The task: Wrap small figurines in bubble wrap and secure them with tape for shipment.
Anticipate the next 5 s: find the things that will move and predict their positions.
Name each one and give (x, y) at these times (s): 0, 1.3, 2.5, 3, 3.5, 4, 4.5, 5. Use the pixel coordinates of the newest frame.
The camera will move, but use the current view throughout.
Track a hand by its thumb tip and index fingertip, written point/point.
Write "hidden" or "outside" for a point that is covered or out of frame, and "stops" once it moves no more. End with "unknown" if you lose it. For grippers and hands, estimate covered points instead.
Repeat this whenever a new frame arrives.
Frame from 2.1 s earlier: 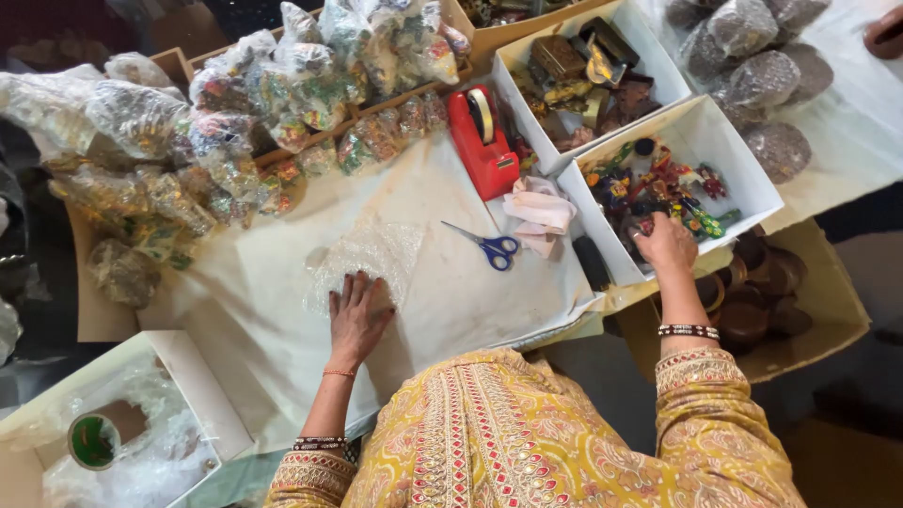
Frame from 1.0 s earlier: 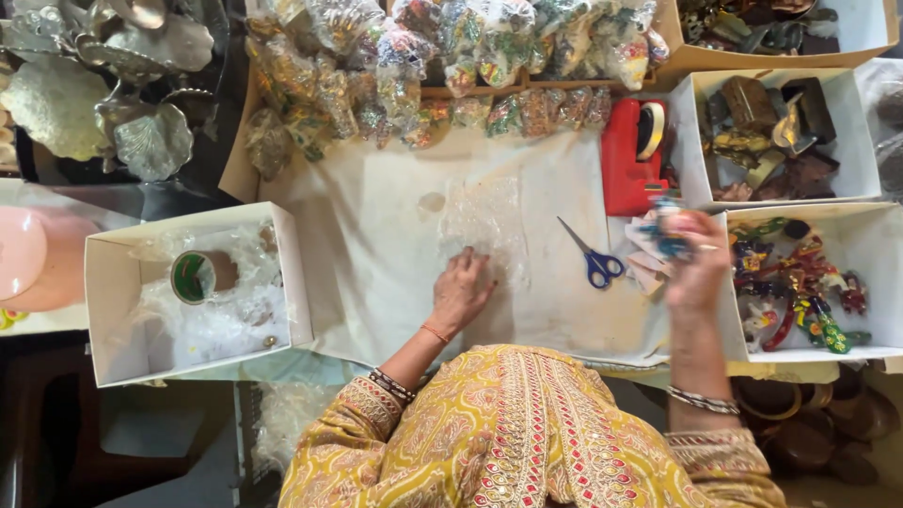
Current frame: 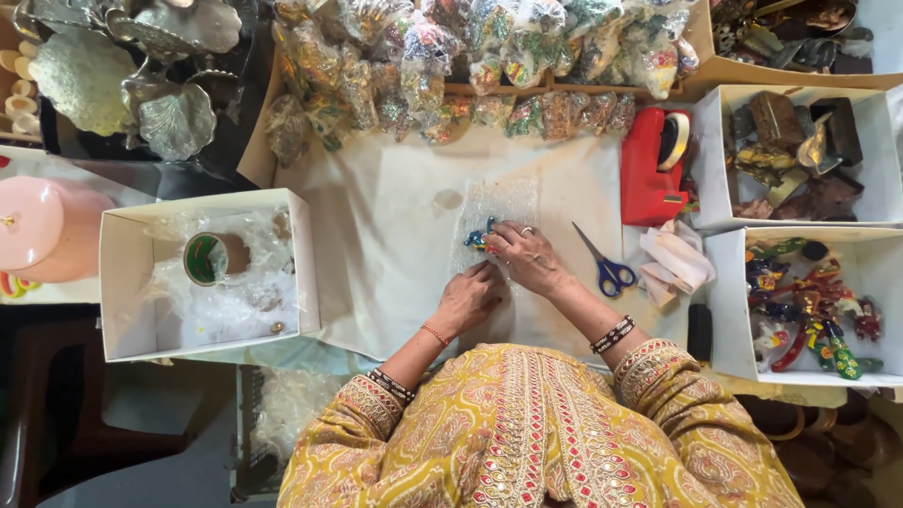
blue painted elephant figurine: (483, 236) (500, 231) (499, 219) (496, 220) (509, 229) (501, 228) stops
clear bubble wrap sheet: (498, 223) (503, 227) (508, 205) (503, 205) (506, 209) (503, 225) stops
left hand: (496, 304)/(498, 290) (486, 302)/(489, 278) (484, 206)/(487, 193) (506, 237)/(501, 233) (506, 238)/(504, 241) (508, 238)/(492, 186) (501, 240)/(497, 237) (502, 243)/(494, 239)
right hand: (497, 255)/(487, 237) (516, 286)/(515, 277) (516, 243)/(500, 226) (519, 233)/(506, 222) (519, 199)/(539, 159) (513, 228)/(512, 219) (519, 254)/(510, 246) (514, 259)/(507, 232)

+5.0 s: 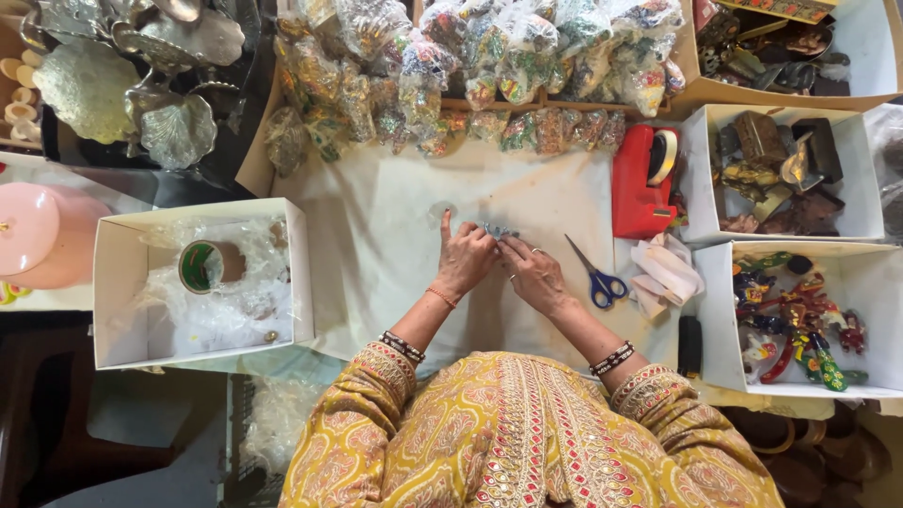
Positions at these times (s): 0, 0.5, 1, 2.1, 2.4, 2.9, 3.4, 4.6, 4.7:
left hand: (496, 252)/(489, 248) (457, 224)/(444, 202) (445, 222)/(441, 198) (493, 250)/(498, 240) stops
right hand: (509, 269)/(502, 242) (509, 259)/(500, 244) (512, 260)/(502, 246) (525, 264)/(520, 244) (525, 273)/(512, 250) (669, 227)/(672, 218) (669, 286)/(667, 274) (674, 198)/(680, 198) (665, 197)/(669, 195)

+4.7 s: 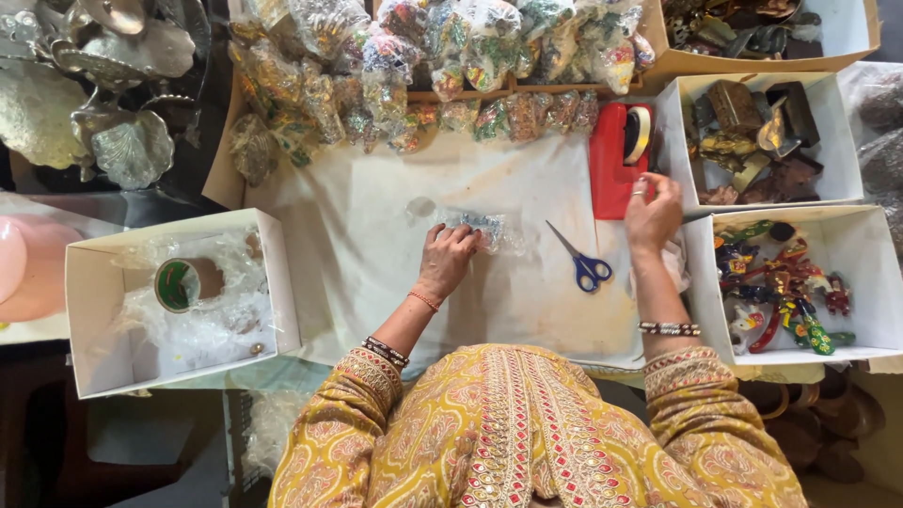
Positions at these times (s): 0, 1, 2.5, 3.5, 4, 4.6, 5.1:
blue painted elephant figurine: (481, 227) (485, 231) (469, 230) (476, 242) (476, 248) stops
clear tape strip: (636, 183) (511, 247) (502, 236) hidden hidden hidden hidden
left hand: (473, 247)/(477, 235) (467, 249)/(476, 237) (482, 248)/(478, 245) (473, 243)/(465, 227) (470, 242)/(459, 222) (470, 249)/(471, 242) (469, 248)/(447, 243)
right hand: (638, 181)/(643, 179) (512, 248)/(516, 241) (510, 220)/(503, 223) (481, 255)/(481, 232) (478, 249)/(483, 239) (484, 241)/(485, 232) (476, 254)/(480, 231)

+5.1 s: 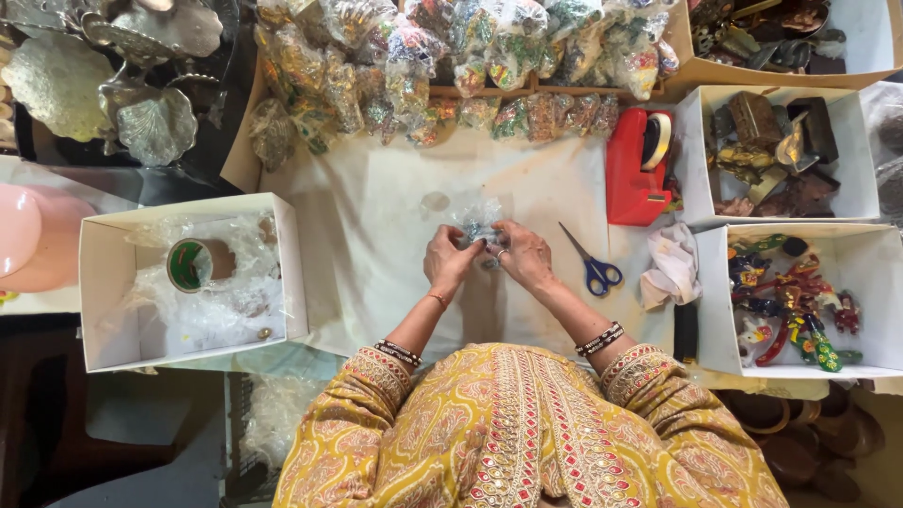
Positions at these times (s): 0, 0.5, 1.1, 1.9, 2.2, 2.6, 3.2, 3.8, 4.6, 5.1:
clear bubble wrap sheet: (484, 234) (487, 245) (496, 244) (484, 240) (489, 246) (488, 251) (491, 252) (489, 251) (492, 250) (497, 252)
left hand: (482, 244)/(460, 237) (482, 241)/(478, 235) (485, 242)/(487, 238) (486, 241)/(480, 237) (482, 243)/(477, 236) (487, 248)/(476, 227) (491, 242)/(488, 238) (489, 251)/(481, 233) (487, 251)/(486, 247) (488, 249)/(487, 248)
right hand: (489, 250)/(495, 227) (495, 248)/(498, 244) (515, 229)/(516, 228) (501, 265)/(491, 247) (507, 233)/(506, 219) (494, 233)/(490, 229) (502, 246)/(496, 236) (500, 245)/(494, 239) (501, 249)/(495, 244) (662, 192)/(662, 190)

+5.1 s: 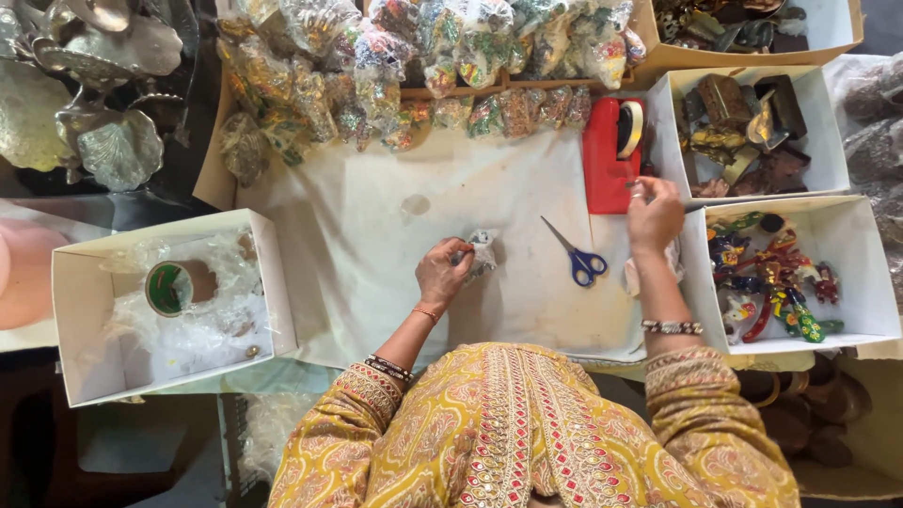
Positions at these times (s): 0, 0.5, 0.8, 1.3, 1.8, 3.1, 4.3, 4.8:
clear tape strip: hidden hidden (634, 169) (641, 161) (637, 177) (617, 223) (484, 250) (495, 242)
left hand: (471, 251)/(469, 249) (469, 251)/(467, 249) (468, 251)/(466, 248) (469, 252)/(467, 249) (468, 252)/(467, 248) (467, 253)/(451, 241) (471, 259)/(467, 247) (471, 258)/(471, 254)
right hand: (639, 182)/(639, 180) (632, 176)/(635, 180) (632, 177)/(634, 180) (643, 176)/(644, 175) (633, 193)/(640, 189) (620, 216)/(621, 210) (483, 246)/(483, 249) (501, 232)/(500, 234)

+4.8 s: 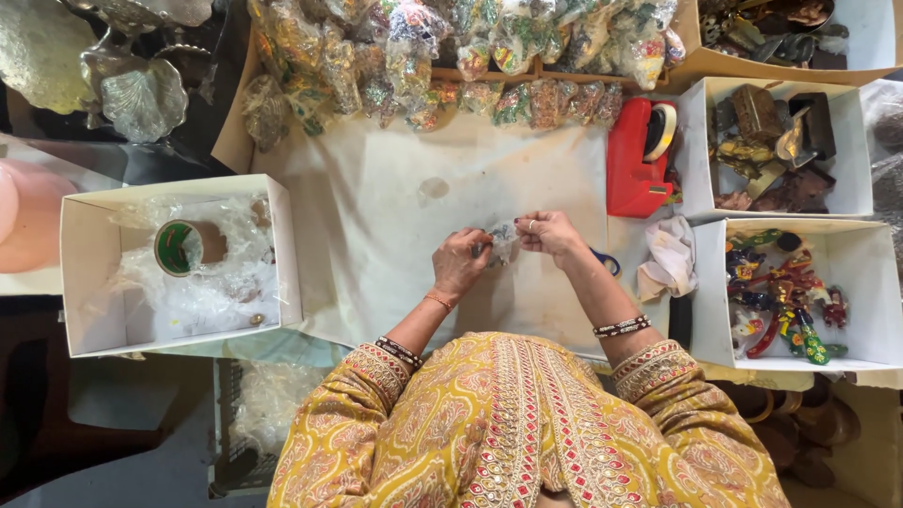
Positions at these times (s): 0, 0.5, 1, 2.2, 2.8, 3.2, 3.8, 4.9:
left hand: (489, 245)/(489, 241) (488, 246)/(481, 232) (488, 244)/(488, 231) (485, 241)/(485, 231) (488, 246)/(488, 225) (489, 247)/(489, 227) (491, 246)/(502, 224) (502, 262)/(499, 236)
right hand: (519, 222)/(517, 223) (497, 231)/(497, 233) (495, 237)/(508, 237) (533, 229)/(529, 217) (505, 242)/(506, 236) (513, 233)/(527, 206) (508, 251)/(502, 237) (503, 241)/(506, 236)

